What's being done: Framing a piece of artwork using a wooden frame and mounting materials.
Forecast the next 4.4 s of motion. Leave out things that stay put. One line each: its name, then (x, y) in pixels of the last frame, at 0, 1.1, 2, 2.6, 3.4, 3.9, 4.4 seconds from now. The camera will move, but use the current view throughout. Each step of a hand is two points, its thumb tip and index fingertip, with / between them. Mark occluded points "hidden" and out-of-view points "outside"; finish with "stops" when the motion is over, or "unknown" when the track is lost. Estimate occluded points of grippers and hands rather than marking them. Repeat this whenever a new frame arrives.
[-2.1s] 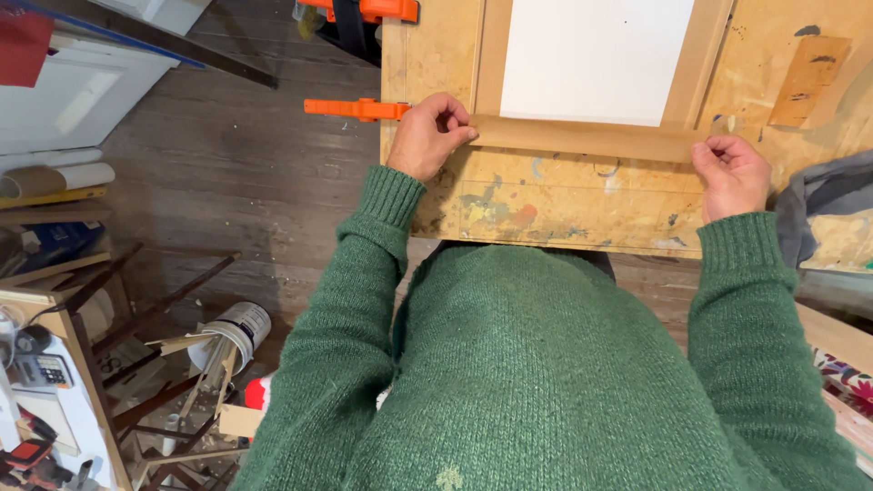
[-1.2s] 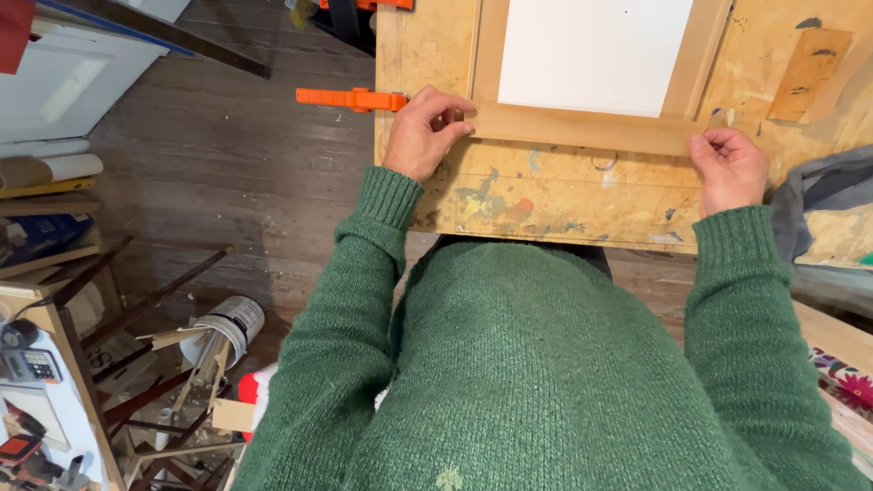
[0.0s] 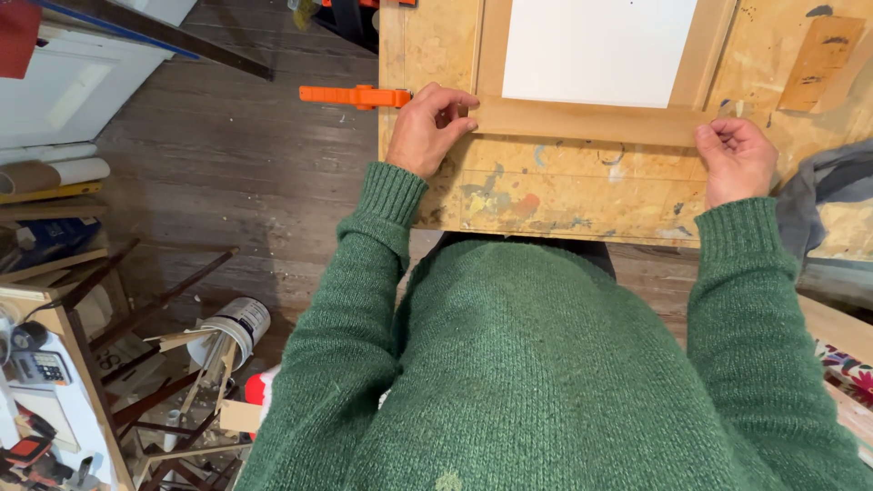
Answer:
brown paper tape strip: (588, 121) (592, 119) (605, 117) (608, 116) (614, 116) (608, 115) (607, 114)
left hand: (473, 125)/(472, 104) (608, 229)/(601, 151) (552, 186)/(530, 116) (564, 179)/(540, 112) (558, 183)/(541, 115) (561, 176)/(539, 111) (577, 187)/(557, 115)
right hand: (699, 129)/(710, 127) (704, 128)/(714, 125) (708, 127)/(715, 126) (713, 125)/(717, 125) (720, 125)/(723, 126) (707, 123)/(716, 124) (708, 123)/(718, 123)

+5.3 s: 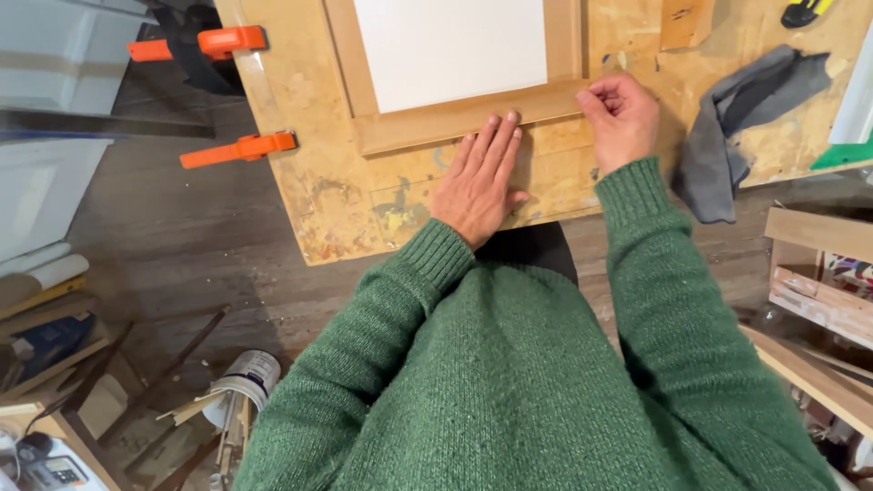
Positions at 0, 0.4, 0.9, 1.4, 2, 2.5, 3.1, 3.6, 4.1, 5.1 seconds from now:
left hand: (530, 197)/(514, 126) (550, 199)/(543, 126) (594, 209)/(602, 143) (544, 231)/(531, 234) (544, 218)/(536, 222) (505, 221)/(486, 240) (398, 138)/(397, 159) (404, 144)/(404, 161) (404, 157)/(408, 175) (550, 133)/outside
right hand: (581, 94)/(591, 92) (592, 94)/(605, 86) (602, 102)/(623, 86) (573, 90)/(607, 60) (590, 134)/(628, 90) (489, 143)/(502, 86) (384, 123)/(398, 78) (390, 127)/(403, 80) (429, 96)/(462, 88) (539, 198)/(547, 77)

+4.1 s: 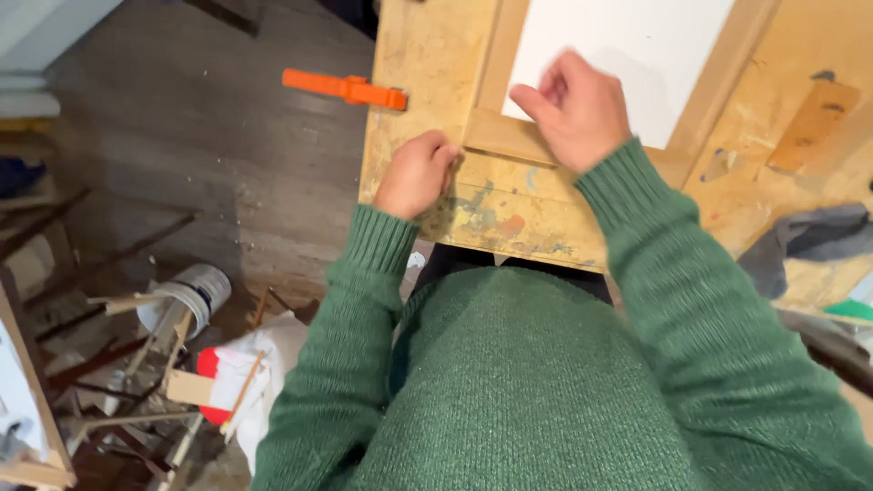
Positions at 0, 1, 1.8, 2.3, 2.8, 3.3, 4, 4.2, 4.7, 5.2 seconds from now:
left hand: (462, 148)/(456, 167) (712, 207)/(756, 76) (647, 144)/(669, 70) (545, 177)/(550, 198) (546, 165)/(552, 188) (547, 163)/(553, 185) (550, 164)/(549, 189) (549, 166)/(546, 192) (473, 148)/(478, 165) (408, 145)/(414, 165)
right hand: (514, 100)/(547, 106) (632, 253)/(702, 147) (571, 293)/(607, 214) (575, 189)/(554, 198) (580, 178)/(555, 186) (581, 175)/(556, 184) (575, 170)/(554, 186) (577, 171)/(554, 187) (642, 188)/(626, 199) (796, 208)/(754, 216)

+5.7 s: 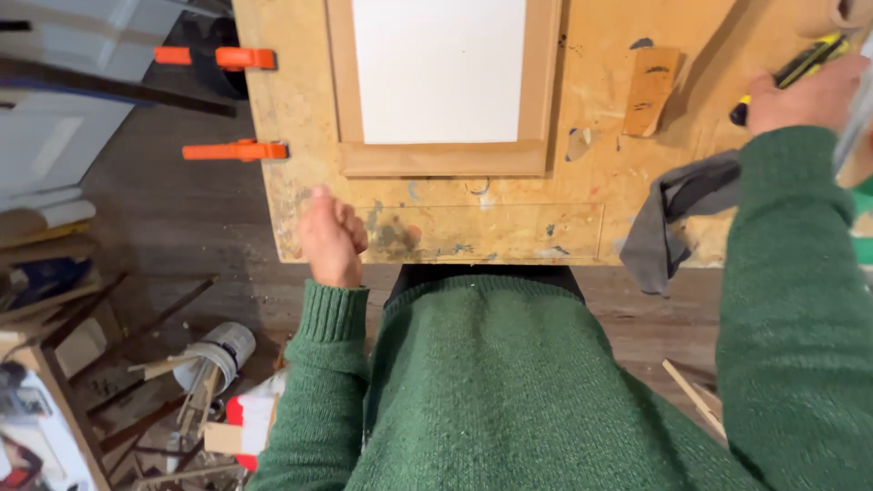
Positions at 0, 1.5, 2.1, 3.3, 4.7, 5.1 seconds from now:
yellow and black utility knife: (795, 71) (174, 253) (160, 227) (171, 223) (178, 234) (183, 234)
left hand: (317, 189)/(333, 214) (328, 161)/(325, 163) (333, 158)/(330, 161) (329, 154)/(329, 157) (329, 166)/(330, 170) (329, 167)/(329, 170)
right hand: (767, 82)/(846, 57) (338, 249)/(347, 198) (321, 247)/(327, 193) (322, 250)/(323, 195) (321, 256)/(325, 202) (320, 258)/(326, 205)

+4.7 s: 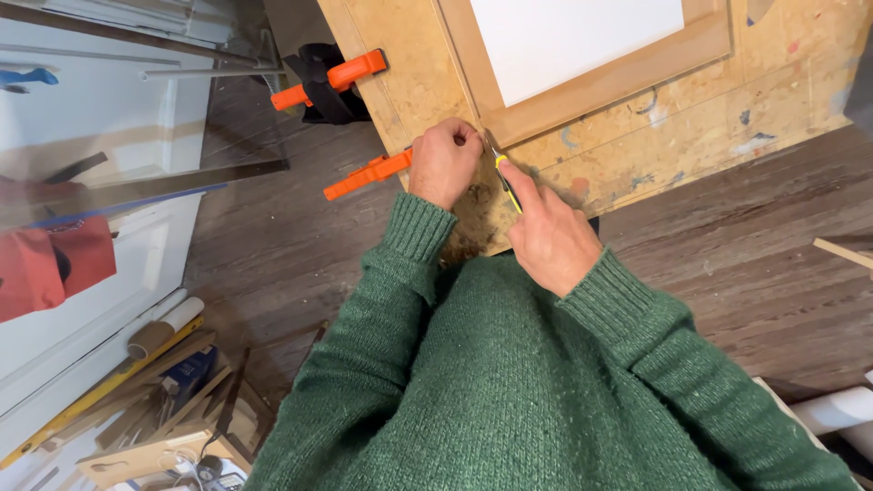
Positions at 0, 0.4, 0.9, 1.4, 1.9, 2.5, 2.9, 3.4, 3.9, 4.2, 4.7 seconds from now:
yellow and black utility knife: (506, 179) (506, 178) (505, 182) (506, 185) (503, 190) (724, 146) (839, 24) (812, 73) (835, 7) stops
left hand: (475, 133)/(471, 140) (475, 135)/(470, 141) (477, 138)/(471, 145) (478, 143)/(472, 148) (476, 142)/(469, 149) (498, 145)/(487, 158) (686, 32)/(664, 42) outside outside outside outside
right hand: (519, 220)/(509, 159) (519, 222)/(510, 163) (519, 224)/(510, 164) (520, 226)/(511, 165) (520, 231)/(510, 170) (687, 163)/(696, 168) (817, 40)/(816, 43) (811, 84)/(812, 77) (825, 37)/outside (816, 39)/outside (823, 42)/outside

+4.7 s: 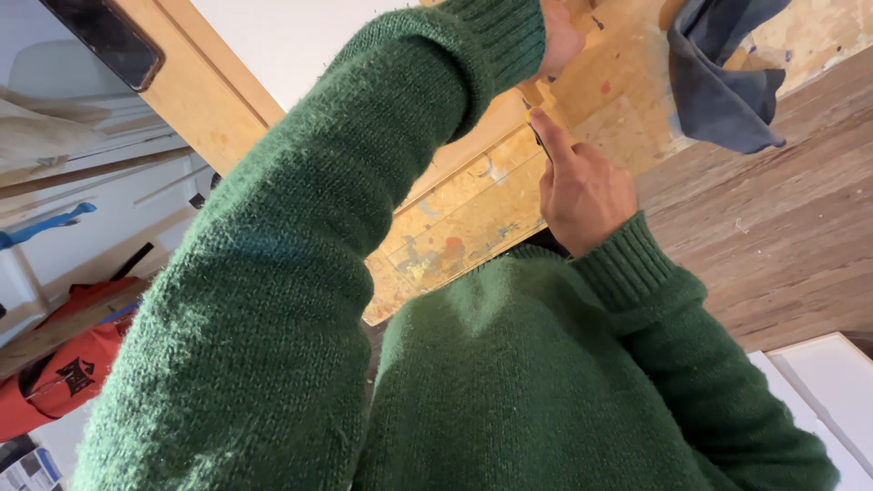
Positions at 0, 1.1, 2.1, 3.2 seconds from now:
left hand: (533, 66)/(542, 56) (582, 26)/(552, 57) (552, 54)/(542, 51) (575, 24)/(547, 55)

